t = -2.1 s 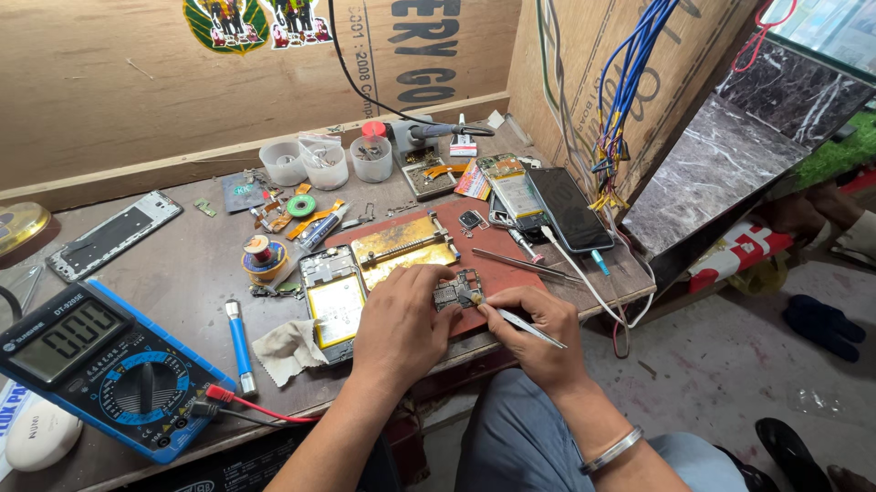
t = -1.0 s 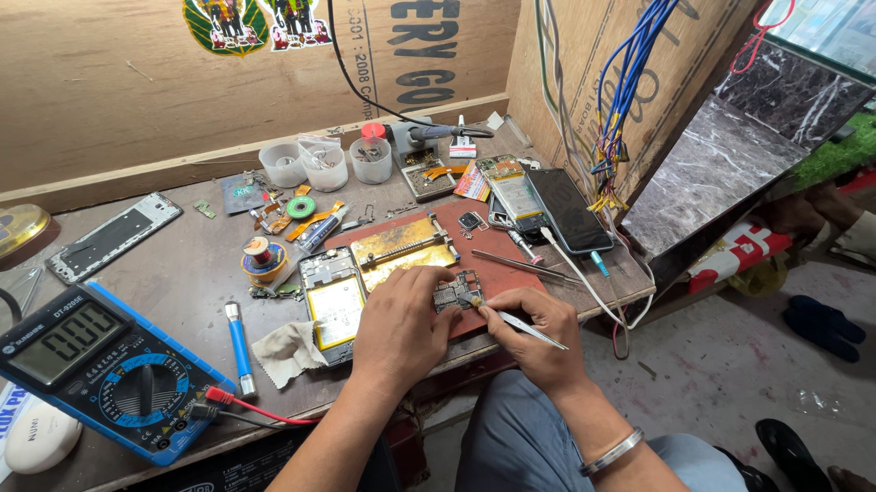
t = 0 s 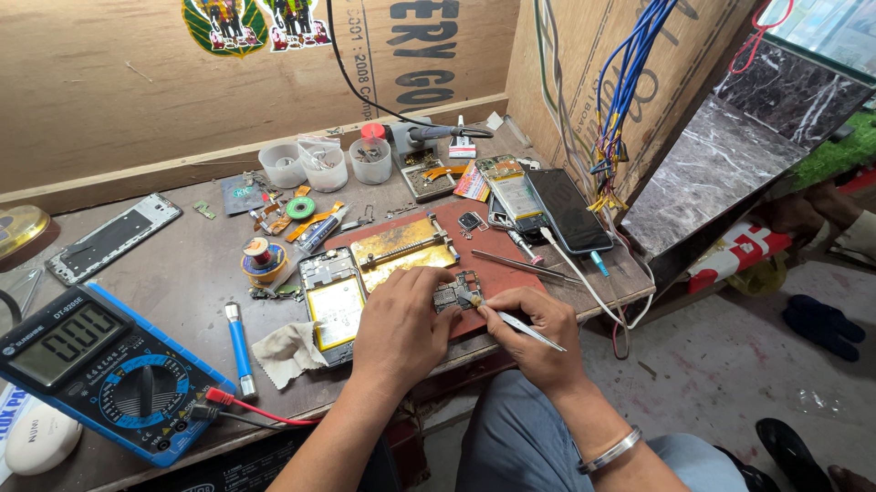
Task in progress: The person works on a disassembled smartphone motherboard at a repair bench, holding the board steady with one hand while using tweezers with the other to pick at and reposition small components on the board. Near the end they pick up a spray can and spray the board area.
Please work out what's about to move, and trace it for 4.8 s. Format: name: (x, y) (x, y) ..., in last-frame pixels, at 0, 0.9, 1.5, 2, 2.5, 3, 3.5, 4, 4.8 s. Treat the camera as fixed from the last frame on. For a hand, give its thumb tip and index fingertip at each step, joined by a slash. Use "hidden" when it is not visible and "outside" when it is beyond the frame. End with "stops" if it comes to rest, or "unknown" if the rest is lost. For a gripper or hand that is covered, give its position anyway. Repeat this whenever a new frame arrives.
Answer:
metal tweezers: (520, 325) (518, 327) (519, 327) (523, 328) (522, 328) (524, 328) (525, 327) (536, 318) (560, 298)
left hand: (457, 314)/(447, 276) (457, 313)/(449, 276) (457, 314)/(449, 277) (458, 314)/(450, 277) (457, 312)/(451, 277) (458, 312)/(450, 279) (458, 313)/(450, 277) (466, 312)/(456, 280) (461, 297)/(449, 304)
right hand: (485, 310)/(490, 303) (486, 313)/(490, 307) (486, 312)/(491, 306) (488, 315)/(492, 309) (490, 314)/(493, 308) (492, 315)/(495, 309) (492, 314)/(497, 309) (500, 317)/(503, 306) (534, 297)/(536, 288)

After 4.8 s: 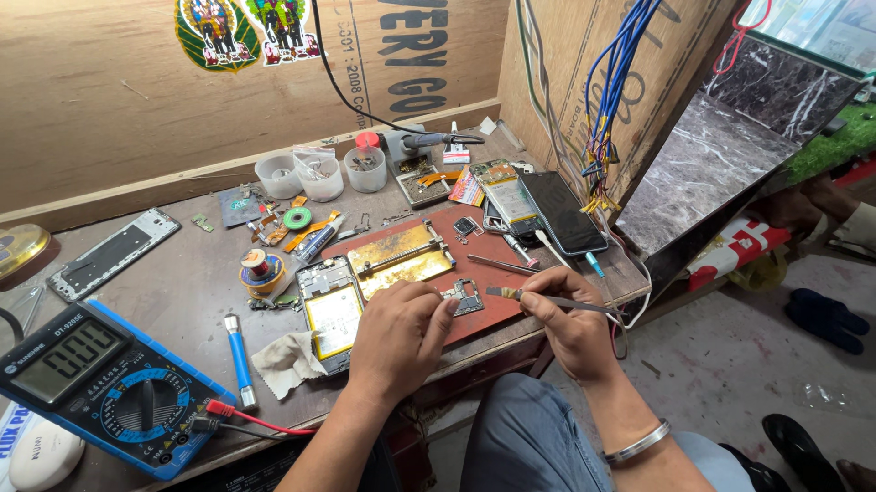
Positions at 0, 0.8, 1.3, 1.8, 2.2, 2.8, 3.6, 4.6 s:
metal tweezers: (554, 301) (524, 341) (512, 349) (512, 344) (517, 344) (534, 322) (526, 262) (530, 259)
left hand: (456, 303)/(444, 309) (453, 320)/(441, 269) (454, 319)/(440, 271) (453, 319)/(439, 272) (452, 318)/(439, 272) (455, 320)/(439, 272) (455, 317)/(441, 270) (458, 322)/(449, 275)
right hand: (529, 301)/(531, 292) (489, 329)/(496, 321) (479, 338)/(483, 329) (485, 332)/(485, 323) (488, 328)/(490, 321) (507, 308)/(509, 298) (497, 270)/(496, 263) (520, 256)/(513, 261)

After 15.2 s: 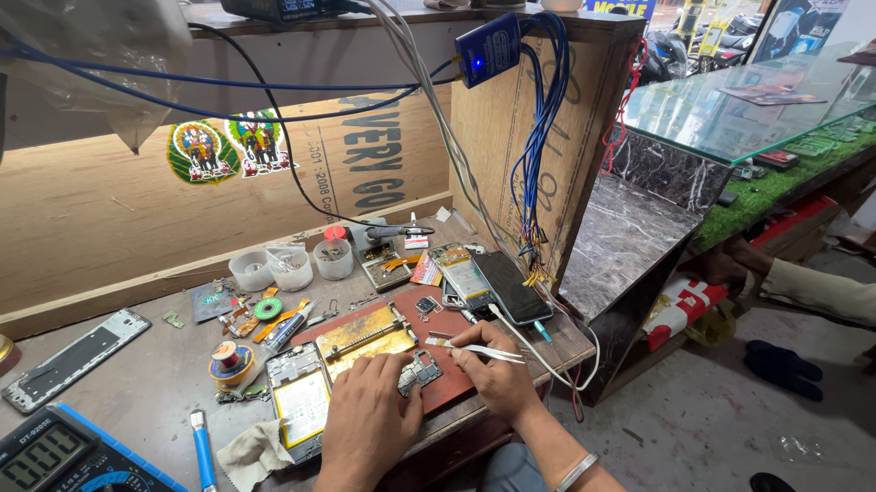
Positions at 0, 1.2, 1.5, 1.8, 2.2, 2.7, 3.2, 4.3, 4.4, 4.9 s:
metal tweezers: (478, 350) (479, 350) (479, 350) (479, 349) (479, 350) (478, 350) (476, 350) (470, 407) stops
right hand: (456, 351)/(456, 349) (456, 353)/(456, 351) (456, 353)/(457, 350) (455, 352)/(457, 349) (456, 354)/(457, 351) (456, 353)/(456, 349) (454, 354)/(457, 346) (446, 402)/(449, 394) stops

